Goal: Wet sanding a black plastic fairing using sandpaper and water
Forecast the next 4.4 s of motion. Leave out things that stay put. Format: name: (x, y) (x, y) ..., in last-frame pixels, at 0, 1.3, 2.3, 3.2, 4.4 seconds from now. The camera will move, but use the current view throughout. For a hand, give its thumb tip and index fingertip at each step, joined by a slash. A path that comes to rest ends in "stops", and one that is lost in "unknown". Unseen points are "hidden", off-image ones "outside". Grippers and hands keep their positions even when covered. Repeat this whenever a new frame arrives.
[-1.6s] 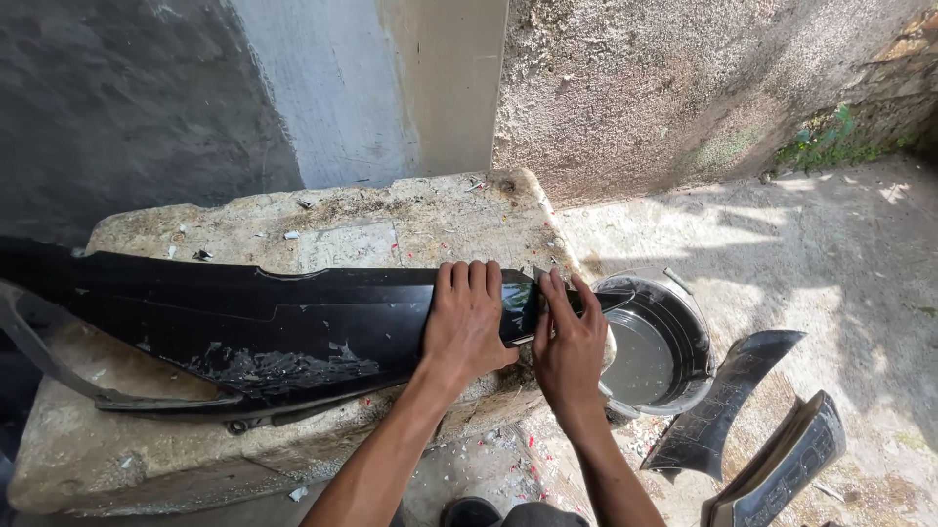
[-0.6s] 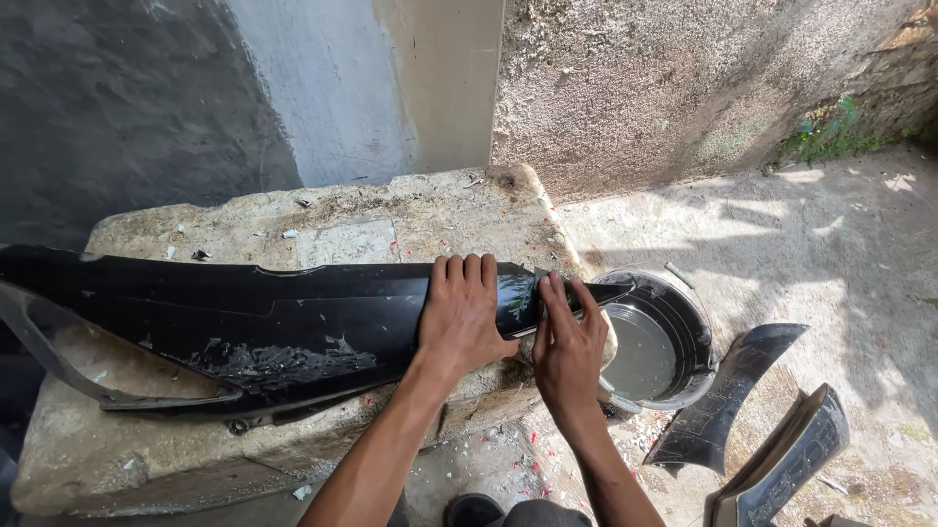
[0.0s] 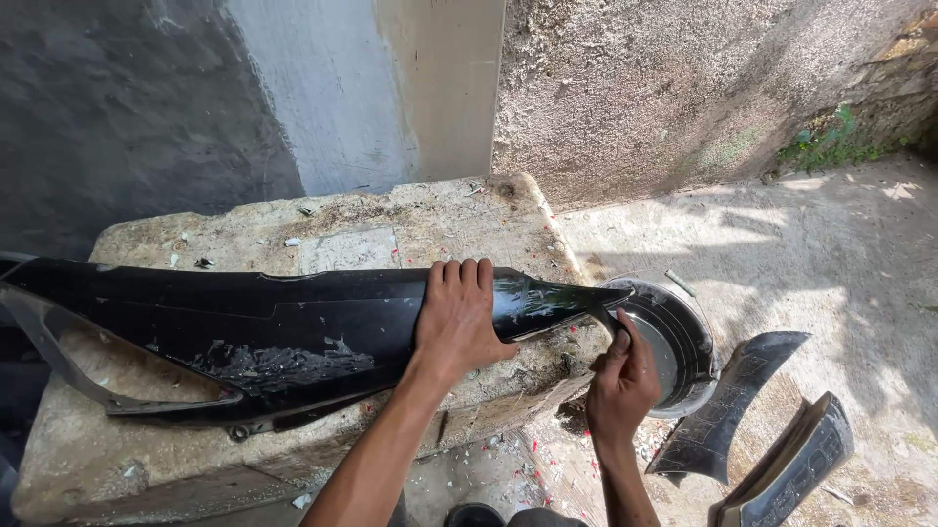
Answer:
small gray sandpaper piece: (611, 321) (535, 330) (529, 319) (534, 305) (527, 305)
right hand: (617, 337)/(618, 314) (537, 338)/(537, 306) (539, 339)/(535, 303) (551, 320)/(550, 292) (547, 325)/(541, 301)

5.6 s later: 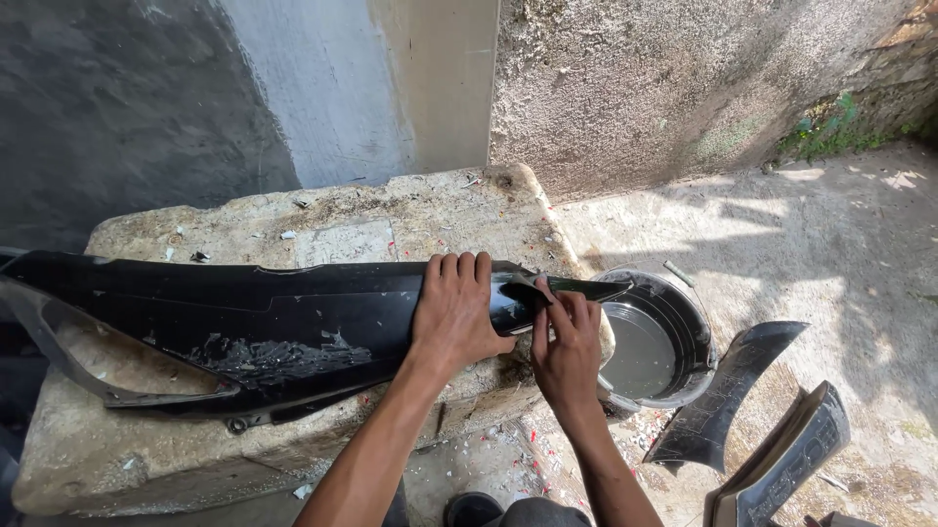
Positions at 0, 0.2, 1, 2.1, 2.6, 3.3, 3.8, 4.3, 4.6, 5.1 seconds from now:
small gray sandpaper piece: (525, 285) (524, 308) (525, 278) (528, 299) (527, 305) (527, 291) (525, 290) (526, 276) (525, 311) (521, 312)
right hand: (545, 308)/(537, 283) (544, 330)/(536, 306) (544, 300)/(533, 281) (546, 321)/(538, 300) (545, 329)/(536, 307) (544, 313)/(535, 293) (541, 313)/(532, 293) (544, 300)/(535, 285) (544, 335)/(535, 316) (540, 334)/(532, 311)

